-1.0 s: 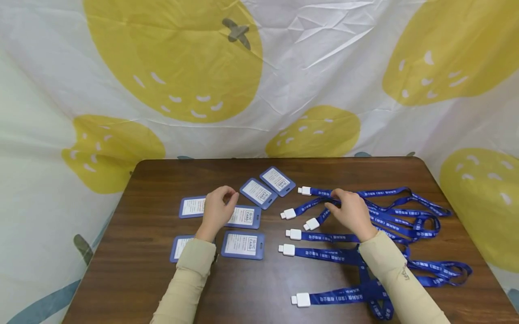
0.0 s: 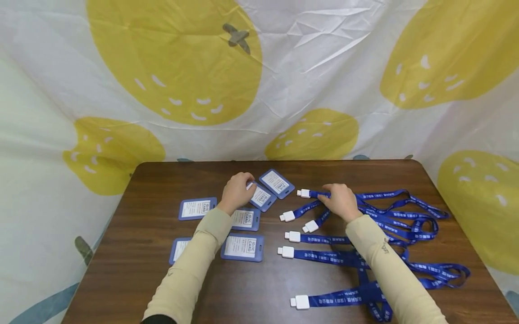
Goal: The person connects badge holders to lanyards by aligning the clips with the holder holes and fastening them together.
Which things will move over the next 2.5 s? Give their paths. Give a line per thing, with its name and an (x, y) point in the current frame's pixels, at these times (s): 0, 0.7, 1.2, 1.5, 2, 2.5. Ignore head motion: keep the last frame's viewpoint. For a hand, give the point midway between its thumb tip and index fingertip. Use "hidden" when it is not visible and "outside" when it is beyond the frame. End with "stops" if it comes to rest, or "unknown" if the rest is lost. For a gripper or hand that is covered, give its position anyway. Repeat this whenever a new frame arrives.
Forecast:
left hand: (251, 182) (254, 177) (255, 177) (258, 176) (264, 178) (265, 181)
right hand: (313, 189) (305, 187) (299, 187) stops

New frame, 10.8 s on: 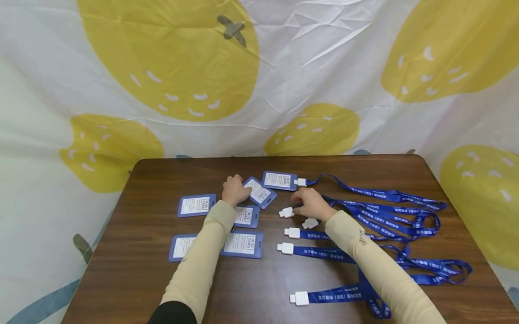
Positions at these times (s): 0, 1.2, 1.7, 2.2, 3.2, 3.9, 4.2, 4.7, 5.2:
blue badge holder: (258, 193) (254, 189) (254, 187) (260, 190) (271, 189) stops
left hand: (244, 183) (243, 184) (245, 183) (252, 183) (262, 184) stops
right hand: (286, 203) (281, 207) (280, 199) (284, 195) (289, 192) stops

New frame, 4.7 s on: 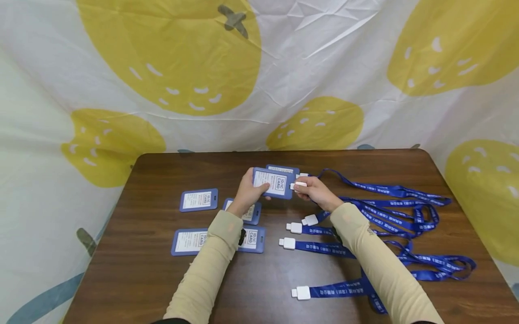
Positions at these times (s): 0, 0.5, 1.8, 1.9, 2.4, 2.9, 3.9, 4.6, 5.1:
blue badge holder: (272, 184) (272, 184) (276, 197) stops
blue lanyard with white clip: (379, 203) (380, 203) (374, 194) stops
left hand: (263, 178) (262, 179) (258, 189) (257, 188) (254, 189) (244, 199) (242, 203) (242, 208) (242, 208)
right hand: (289, 187) (288, 186) (308, 193) (309, 193) (315, 190) (315, 201) (304, 212) (301, 216) (303, 217)

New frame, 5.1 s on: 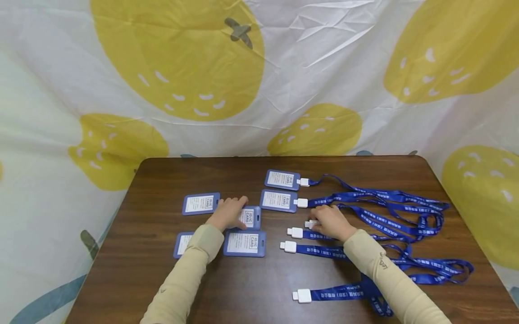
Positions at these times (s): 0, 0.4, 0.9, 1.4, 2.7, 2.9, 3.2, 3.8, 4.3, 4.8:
blue badge holder: (247, 217) (245, 217) (251, 209) (256, 205) (272, 205) (272, 205) (273, 205) (273, 207) (273, 209) (268, 210)
blue lanyard with white clip: (377, 219) (378, 219) (379, 220) (381, 225) (384, 228) stops
left hand: (244, 212) (243, 205) (246, 201) (252, 194) (265, 194) (266, 194) (266, 194) (267, 194) (267, 196) (260, 198)
right hand: (304, 220) (306, 216) (303, 209) (300, 200) (291, 201) (291, 202) (291, 203) (289, 203) (289, 205) (291, 210)

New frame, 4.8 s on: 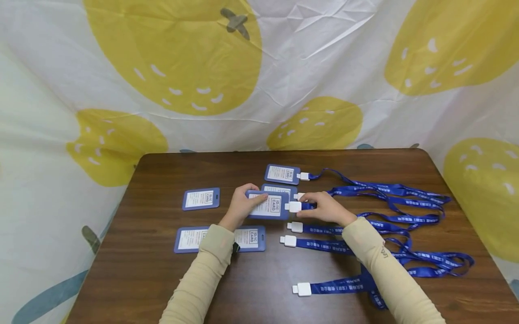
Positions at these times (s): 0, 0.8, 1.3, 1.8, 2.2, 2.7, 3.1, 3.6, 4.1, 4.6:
blue badge holder: (268, 205) (246, 208) (247, 211) stops
blue lanyard with white clip: (336, 230) (336, 230) (336, 230) (336, 230) (336, 230) (336, 230) (336, 230) (357, 234) (356, 232) (356, 230)
left hand: (260, 193) (240, 195) (234, 197) (235, 203) (237, 219) (237, 227) (242, 231) (241, 235) (242, 235) (247, 229)
right hand: (291, 205) (314, 207) (317, 207) (316, 208) (306, 214) (300, 222) (293, 219) (287, 219) stops

